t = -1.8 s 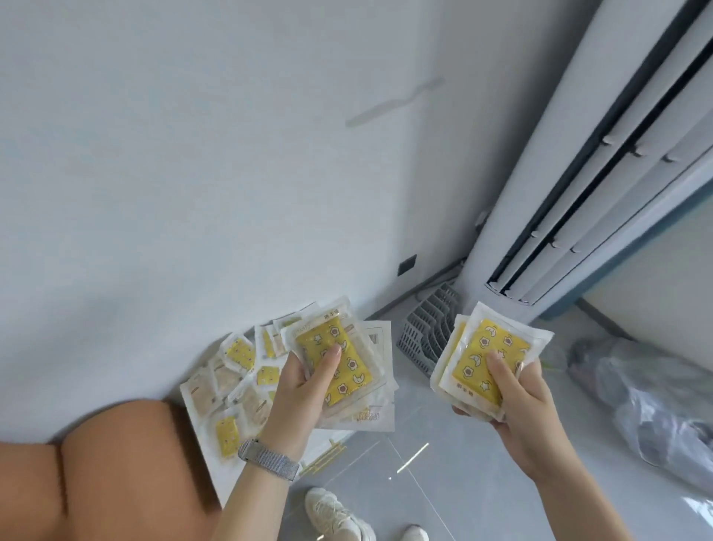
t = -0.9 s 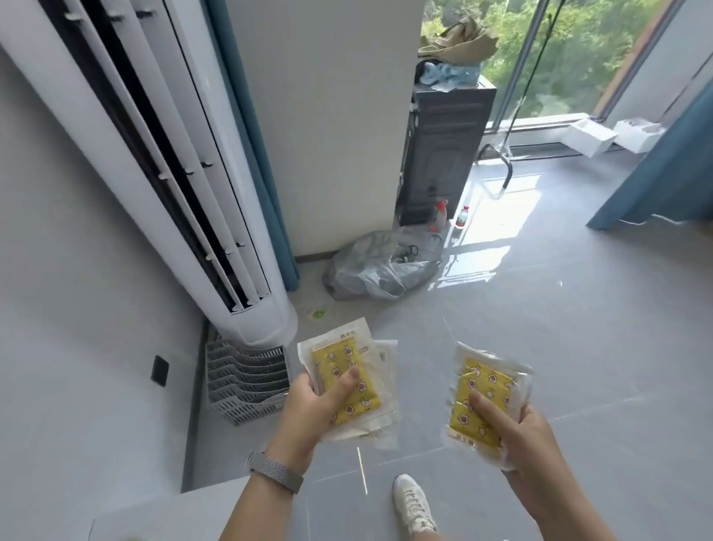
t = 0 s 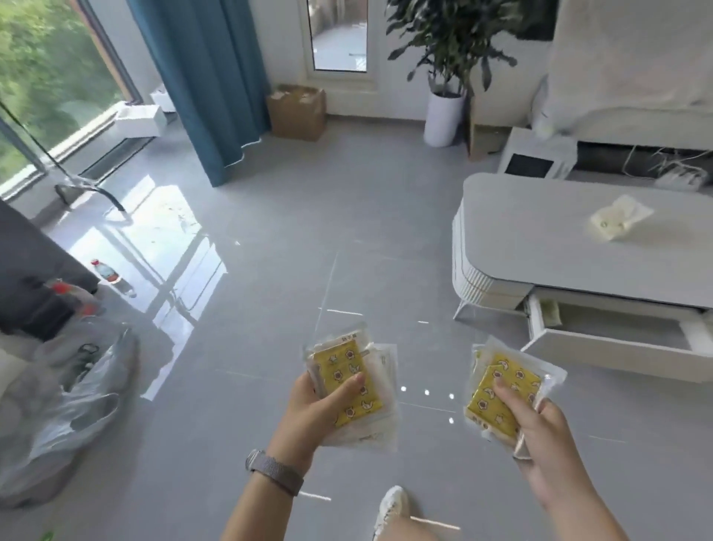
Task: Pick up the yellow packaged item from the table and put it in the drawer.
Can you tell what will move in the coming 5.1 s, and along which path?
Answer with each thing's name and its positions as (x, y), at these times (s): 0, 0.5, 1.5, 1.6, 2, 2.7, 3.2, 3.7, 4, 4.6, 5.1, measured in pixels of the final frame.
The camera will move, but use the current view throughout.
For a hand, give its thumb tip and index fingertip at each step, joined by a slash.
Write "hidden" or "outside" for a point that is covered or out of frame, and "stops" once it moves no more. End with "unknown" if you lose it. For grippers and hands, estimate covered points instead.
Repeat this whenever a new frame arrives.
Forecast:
stack of yellow packets: (350, 384) (483, 305) (640, 246) (670, 257) outside outside (652, 307) (596, 319) (606, 310) (600, 306) hidden
stack of yellow packets: (506, 397) (676, 312) outside outside outside outside outside (657, 309) (652, 308) (648, 308) (642, 312)
left hand: (361, 383)/(357, 368) (499, 303)/(489, 299) (649, 246)/(648, 243) (683, 256)/(678, 255) outside outside/(712, 239) (662, 311)/(648, 303) (604, 320)/(588, 312) (626, 308)/(599, 311) (611, 307)/(605, 308) (630, 306)/(611, 307)
right hand: (491, 384)/(487, 376) (617, 352)/(614, 345) outside outside outside outside (709, 309)/(705, 311) (627, 313)/(629, 312) (630, 307)/(627, 313) (631, 308)/(619, 308) (625, 308)/(622, 308)

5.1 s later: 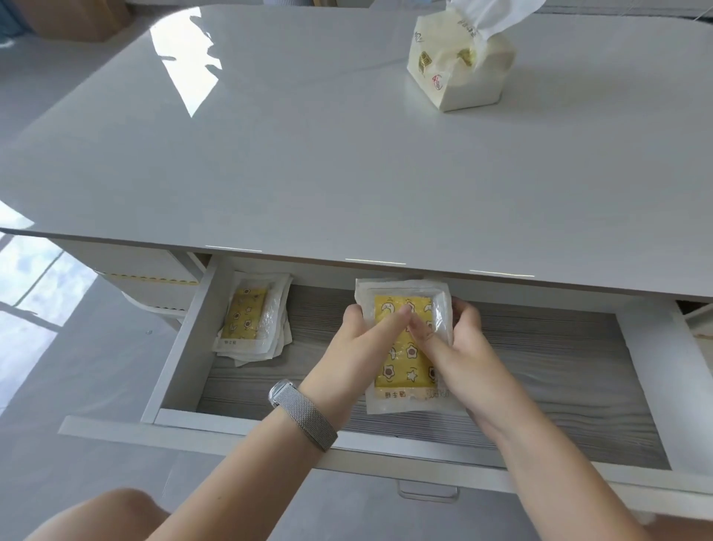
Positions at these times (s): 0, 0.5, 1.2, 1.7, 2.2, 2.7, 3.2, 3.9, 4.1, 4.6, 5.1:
stack of yellow packets: (403, 344) (409, 343) (390, 344) (397, 366) (314, 319) (312, 316) stops
left hand: (415, 303)/(393, 304) (416, 330)/(424, 316) (407, 317)/(392, 303) (277, 342)/(261, 356) (278, 351)/(275, 355) (273, 346)/(267, 337) (292, 343)/(282, 332) (340, 326)/(352, 302) (313, 180)/(340, 169) unknown
right hand: (406, 312)/(425, 304) (424, 309)/(431, 293) (409, 319)/(385, 323) (399, 340)/(391, 343) (317, 305)/(318, 313) (314, 296)/(330, 316) (317, 300)/(336, 316) (521, 345)/(532, 357) outside unknown

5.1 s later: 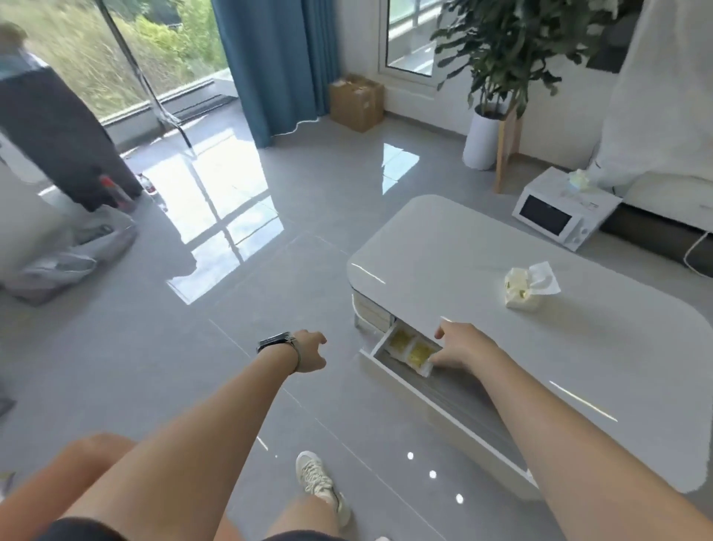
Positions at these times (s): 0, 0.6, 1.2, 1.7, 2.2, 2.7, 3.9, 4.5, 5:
left hand: (323, 359)/(323, 338) (127, 366)/(130, 349) (1, 355)/outside outside outside outside outside outside outside
right hand: (436, 356)/(437, 340) (205, 306)/(209, 289) (86, 261)/(81, 250) outside outside outside outside outside outside

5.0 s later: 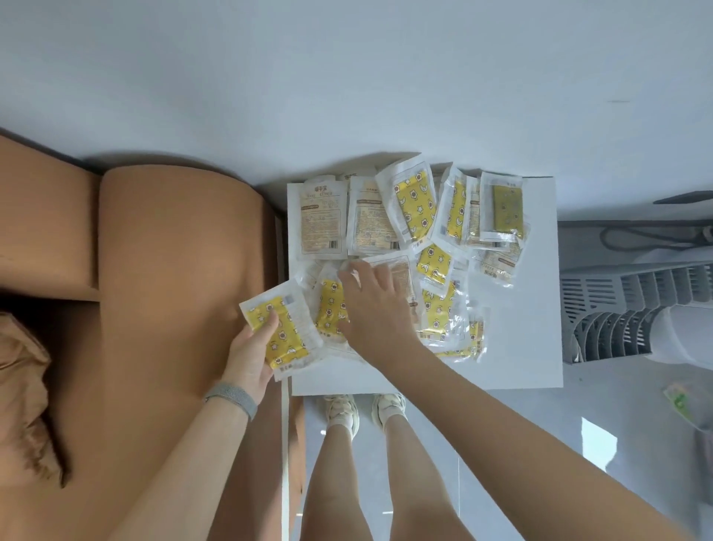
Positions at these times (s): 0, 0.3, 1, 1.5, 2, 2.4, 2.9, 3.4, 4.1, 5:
yellow patterned packet: (278, 331) (278, 343) (318, 320) (329, 317) (326, 317) (324, 312) (330, 314) (339, 314) (496, 326) hidden
yellow patterned packet: (332, 307) (330, 305) (347, 316) hidden hidden hidden hidden hidden hidden hidden
yellow patterned packet: (414, 203) (414, 203) (414, 203) (412, 200) (392, 212) (489, 195) (488, 214) (494, 220) outside hidden
dark yellow packet: (506, 209) (506, 209) (506, 209) (506, 209) (506, 209) (506, 209) (506, 209) (531, 202) (672, 350) hidden
left hand: (281, 308)/(286, 306) (276, 315)/(289, 316) (333, 297)/(337, 294) (338, 285)/(344, 294) (338, 279)/(340, 298) (329, 279)/(336, 283) (334, 282)/(342, 286) (344, 284)/(350, 284) (522, 325)/(498, 269) unknown
right hand: (341, 314)/(343, 269) (358, 329)/(351, 271) (343, 292)/(330, 280) (400, 220)/(437, 189) (382, 223)/(407, 209) (482, 191)/(479, 193) (482, 204)/(504, 220) (493, 215)/(511, 227) outside unknown

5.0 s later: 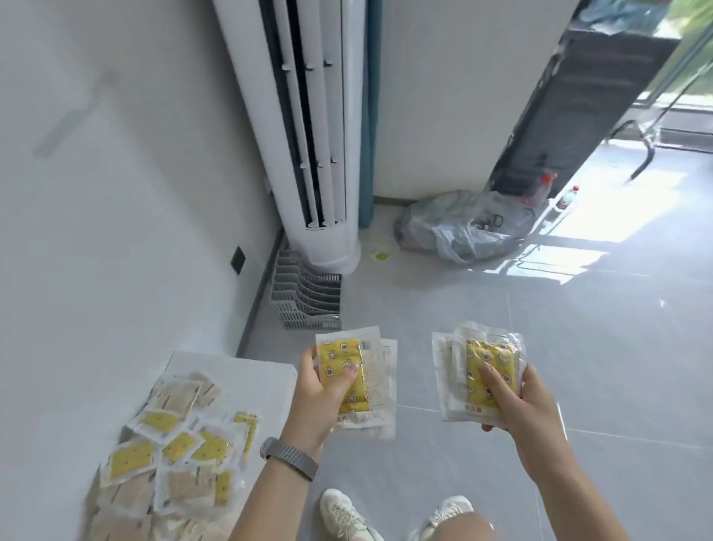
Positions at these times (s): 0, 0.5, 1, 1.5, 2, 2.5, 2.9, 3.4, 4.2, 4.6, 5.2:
yellow patterned packet: (346, 376) (629, 391) outside outside outside hidden hidden hidden outside outside outside
yellow patterned packet: (490, 374) outside outside outside hidden hidden hidden hidden outside outside outside
left hand: (355, 365)/(334, 344) (651, 387)/(625, 358) outside outside outside unknown
right hand: (481, 367)/(486, 371) outside outside outside unknown

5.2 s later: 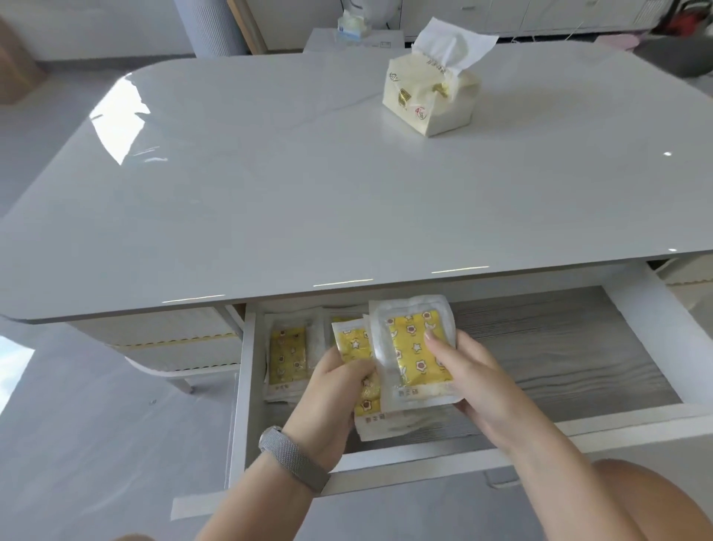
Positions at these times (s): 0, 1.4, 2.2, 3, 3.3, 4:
yellow patterned packet: (419, 348) (405, 350) (430, 338) (413, 342) (412, 341) (418, 339)
left hand: (371, 363)/(376, 352) (408, 352)/(390, 327) (348, 385)/(336, 375) (345, 382)/(334, 369) stops
right hand: (420, 331)/(406, 327) (400, 352)/(390, 334) (419, 342)/(429, 358) (419, 339)/(418, 333) (414, 332)/(417, 330) (424, 326)/(436, 321)

